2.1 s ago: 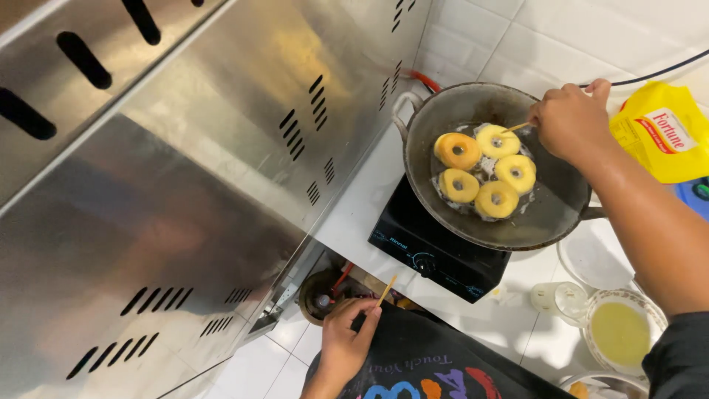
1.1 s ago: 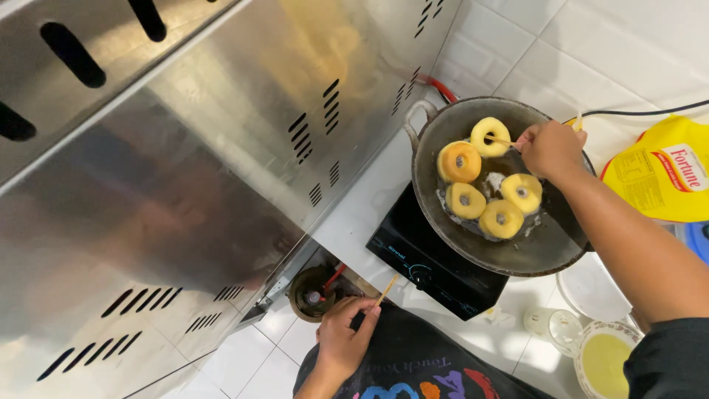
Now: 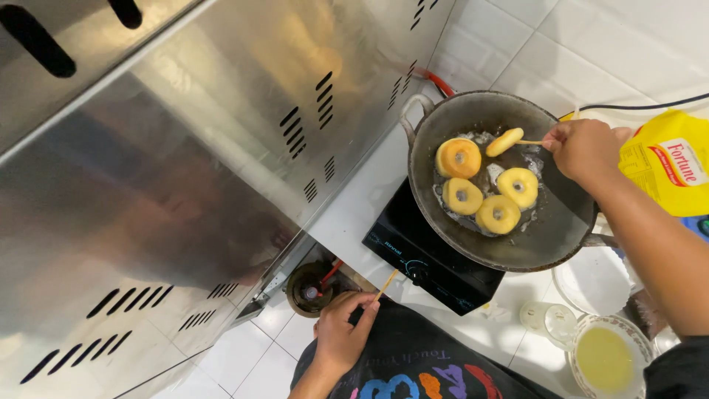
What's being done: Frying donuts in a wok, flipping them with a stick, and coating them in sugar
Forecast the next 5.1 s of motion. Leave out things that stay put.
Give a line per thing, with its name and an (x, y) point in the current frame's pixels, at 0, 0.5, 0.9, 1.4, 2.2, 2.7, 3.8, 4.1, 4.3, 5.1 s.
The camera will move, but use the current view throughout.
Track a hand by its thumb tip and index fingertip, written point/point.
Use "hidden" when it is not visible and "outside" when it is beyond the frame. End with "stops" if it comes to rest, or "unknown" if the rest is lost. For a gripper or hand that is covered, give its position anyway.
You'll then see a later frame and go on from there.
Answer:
wooden stick: (535, 143) (545, 153) (522, 124) (519, 141) (538, 151) (538, 193) (569, 189) (564, 184) (563, 184) (539, 169)
wooden stick: (385, 287) (387, 289) (386, 288) (386, 292) (379, 304) (390, 304) (403, 307) stops
ring donut: (504, 142) (512, 152) (495, 138) (499, 146) (507, 193) stops
ring donut: (517, 187) (517, 187) (517, 187) (517, 187) (517, 187) (521, 196) (548, 219) (541, 209) (539, 206) (513, 201)
left hand: (376, 302)/(378, 299) (379, 303)/(382, 300) (377, 303)/(380, 303) (379, 306)/(383, 303) (370, 318)/(374, 318) (379, 318)/(384, 319) (394, 322)/(397, 320) stops
right hand: (554, 140)/(550, 146) (570, 158)/(555, 160) (550, 133)/(542, 131) (546, 141)/(541, 143) (576, 159)/(564, 158) (562, 193)/(561, 197) (569, 185)/(568, 193) (567, 179)/(564, 189) (570, 174)/(567, 189) (569, 158)/(568, 160)

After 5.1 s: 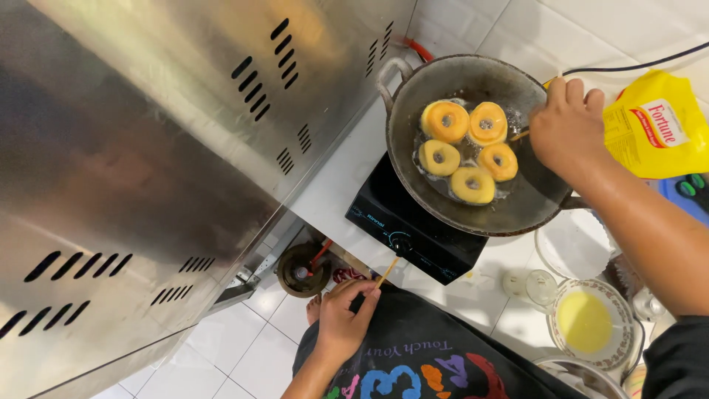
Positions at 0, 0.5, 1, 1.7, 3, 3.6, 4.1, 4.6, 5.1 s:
wooden stick: (522, 134) (494, 178) (486, 183) (503, 168) (497, 173) (455, 166) (463, 169) (472, 153) (481, 124)
ring donut: (439, 157) (439, 157) (439, 157) (439, 157) (439, 157) (441, 170) (441, 182) (448, 168) (445, 162)
right hand: (551, 121)/(550, 124) (520, 176)/(517, 173) (503, 175)/(499, 186) (513, 157)/(506, 169) (527, 151)/(530, 159) (491, 162)/(479, 171) (474, 156)/(472, 164) (484, 141)/(480, 149) (507, 106)/(506, 120)

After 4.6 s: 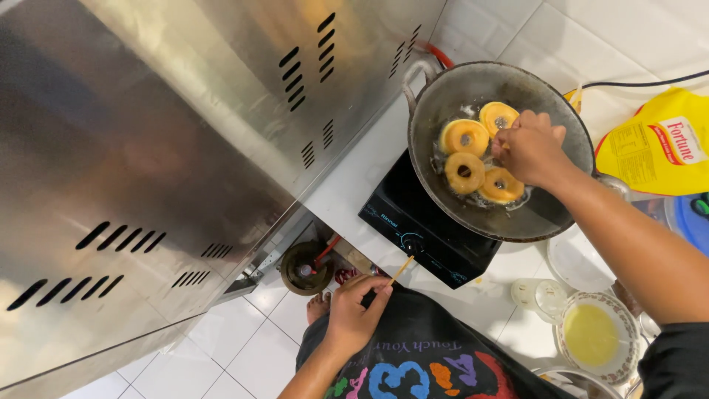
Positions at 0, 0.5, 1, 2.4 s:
wooden stick: (489, 158) (502, 129) (508, 171) (572, 173)
wooden stick: (400, 272) (398, 272) (397, 271) (371, 270)
left hand: (389, 285)/(394, 283) (388, 286)/(392, 283) (386, 286)/(391, 284) (365, 284)/(366, 283)
right hand: (501, 148)/(496, 156) (529, 113)/(527, 127) (517, 161)/(520, 167) (594, 181)/(587, 181)

